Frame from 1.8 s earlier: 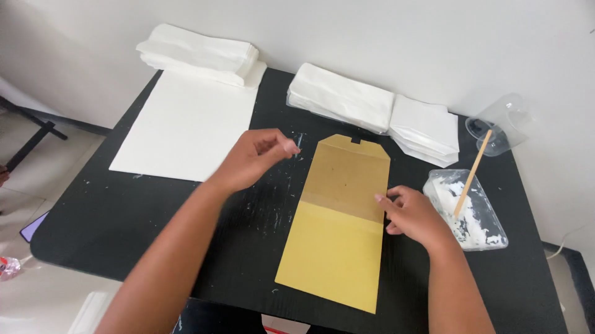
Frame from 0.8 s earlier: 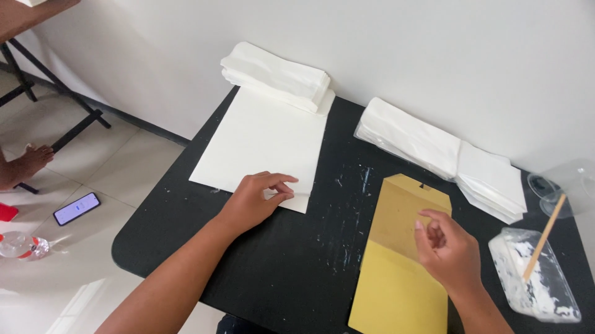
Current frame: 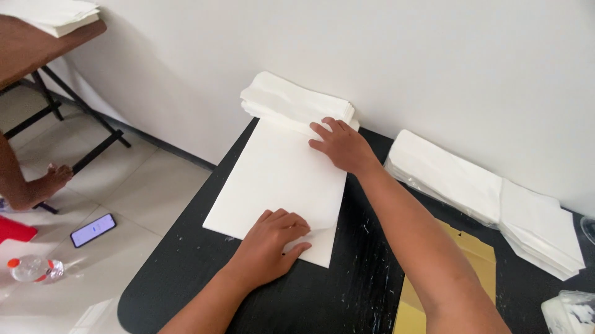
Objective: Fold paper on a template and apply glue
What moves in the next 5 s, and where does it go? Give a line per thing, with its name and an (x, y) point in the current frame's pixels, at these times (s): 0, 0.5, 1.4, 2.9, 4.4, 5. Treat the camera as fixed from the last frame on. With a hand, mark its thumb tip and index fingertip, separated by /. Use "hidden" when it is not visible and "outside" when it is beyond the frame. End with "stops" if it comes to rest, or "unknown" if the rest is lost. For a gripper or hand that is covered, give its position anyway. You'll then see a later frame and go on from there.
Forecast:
yellow and brown cardboard template: (457, 288) (457, 288) (457, 288) (457, 288) (424, 316) outside
white paper sheet: (284, 186) (276, 182) (305, 239) outside outside (572, 262)
left hand: (310, 246)/(310, 234) (291, 227)/(304, 231) outside/(251, 315) outside (438, 251)/(429, 229) (370, 222)/(371, 220)
right hand: (334, 139)/(319, 143) (332, 136)/(318, 136) (419, 247)/(417, 243) outside outside outside

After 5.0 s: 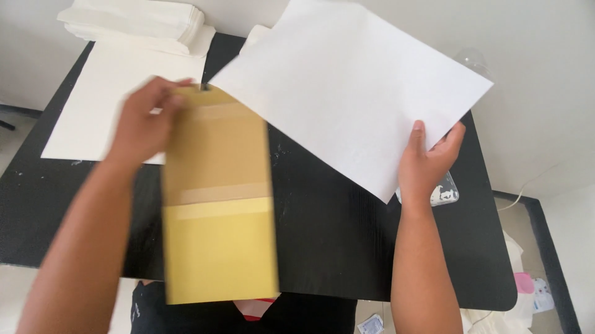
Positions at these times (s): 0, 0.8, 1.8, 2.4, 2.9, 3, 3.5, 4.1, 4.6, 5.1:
yellow and brown cardboard template: (219, 197) (212, 195) (278, 202) stops
white paper sheet: (351, 88) (291, 150) (276, 151) stops
left hand: (185, 97)/(186, 95) (174, 61)/(171, 62) (271, 116)/(272, 116) (270, 123)/(271, 124) (269, 127)/(271, 129) (269, 127)/(272, 129) (269, 126)/(272, 128) (270, 128)/(273, 127) (272, 129)/(275, 124) (293, 163)/(286, 137)
right hand: (419, 123)/(442, 114) (354, 146)/(366, 126) (329, 152)/(337, 134) stops

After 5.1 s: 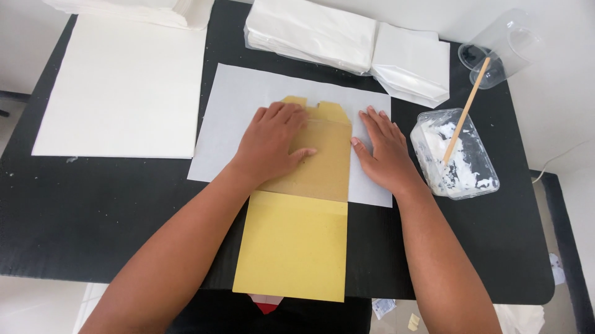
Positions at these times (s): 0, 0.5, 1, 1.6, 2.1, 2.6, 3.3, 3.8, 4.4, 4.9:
left hand: (312, 152)/(303, 122) (315, 154)/(305, 119) (313, 152)/(305, 119) (298, 144)/(303, 120) (315, 161)/(304, 120) (314, 161)/(311, 116) (345, 119)/(352, 104) (336, 156)/(349, 134) (336, 168)/(338, 143) (313, 189)/(325, 154)
right hand: (353, 138)/(360, 115) (356, 137)/(369, 113) (386, 140)/(400, 111) (316, 138)/(317, 112) (327, 136)/(323, 118) (334, 198)/(355, 128) (332, 194)/(347, 148) (332, 192)/(347, 148) (332, 193)/(345, 149) (331, 187)/(346, 149)

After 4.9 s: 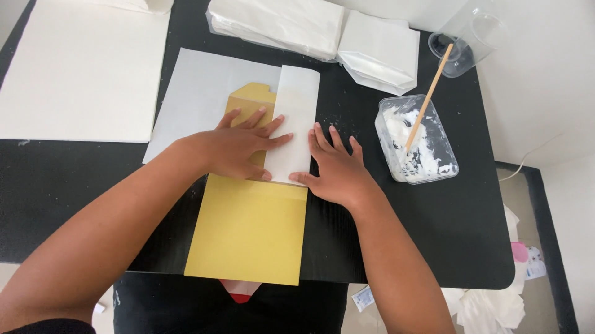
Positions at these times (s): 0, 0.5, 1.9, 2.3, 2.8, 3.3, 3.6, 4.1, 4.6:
left hand: (272, 176)/(288, 141) (310, 129)/(316, 112) (248, 150)/(251, 132) (218, 129)/(195, 87) (213, 129)/(199, 94) (203, 108)/(190, 73) (226, 116)/(210, 102) (232, 119)/(229, 96) (283, 133)/(273, 116)
right hand: (292, 174)/(311, 137) (292, 176)/(311, 137) (269, 143)/(278, 116) (268, 143)/(279, 116) (268, 143)/(280, 115) (268, 143)/(280, 115) (268, 143)/(280, 115) (273, 138)/(280, 114) (282, 144)/(282, 114)

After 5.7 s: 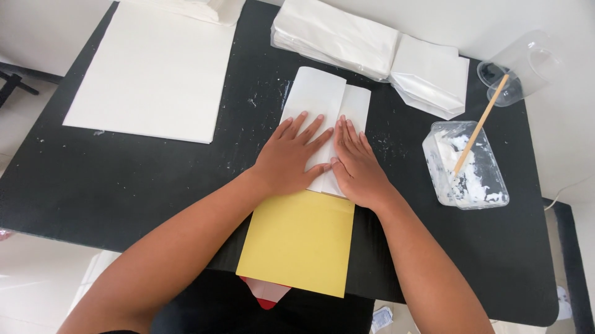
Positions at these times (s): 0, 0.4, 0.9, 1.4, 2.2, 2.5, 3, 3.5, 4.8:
yellow and brown cardboard template: (307, 195) (307, 195) (307, 195) (307, 195) (307, 195) (307, 195) (326, 217) (349, 233) (349, 233)
white paper sheet: (323, 131) (320, 132) (320, 132) (320, 132) (320, 132) (320, 132) (334, 152) (355, 166) (355, 166)
left hand: (332, 166)/(332, 132) (332, 164)/(331, 129) (329, 166)/(328, 130) (326, 163)/(315, 132) (320, 158)/(323, 133) (308, 152)/(320, 133) (305, 169)/(329, 150) (334, 206)/(350, 170) (330, 136)/(329, 105)
right hand: (333, 160)/(334, 125) (331, 154)/(333, 125) (330, 114)/(326, 101) (276, 114)/(282, 104) (293, 97)/(300, 82) (286, 307)/(277, 254) (355, 327)/(343, 289) (382, 257)/(390, 231) (357, 253)/(357, 221)

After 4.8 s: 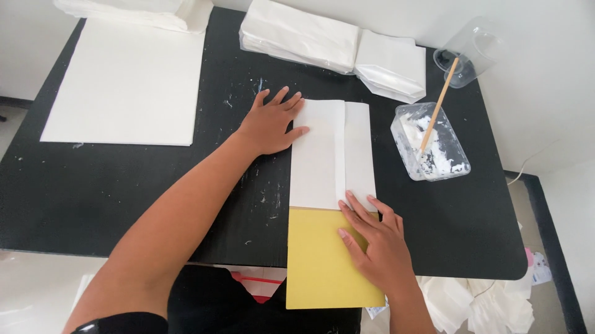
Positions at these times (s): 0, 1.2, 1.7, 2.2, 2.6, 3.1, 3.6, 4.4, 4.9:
white paper sheet: (332, 153) (332, 153) (332, 153) (331, 151) (329, 151) (320, 152) stops
wooden glue brush: (440, 104) (440, 104) (440, 104) (440, 104) (440, 104) (440, 104) (440, 104) (523, 81) (526, 93)
left hand: (306, 128)/(303, 100) (313, 203)/(303, 165) (304, 206)/(297, 165) (284, 200)/(329, 200) (301, 224)/(275, 184) (343, 205)/(345, 179) (348, 208)/(344, 183) (347, 213)/(344, 179) (347, 213)/(346, 180)
right hand: (341, 231)/(338, 202) (341, 231)/(338, 202) (341, 231)/(347, 196) (341, 229)/(347, 196) (341, 229)/(348, 196) (348, 228)/(346, 200) (439, 124)/(447, 131) (481, 109)/(480, 108) (478, 111)/(481, 109)

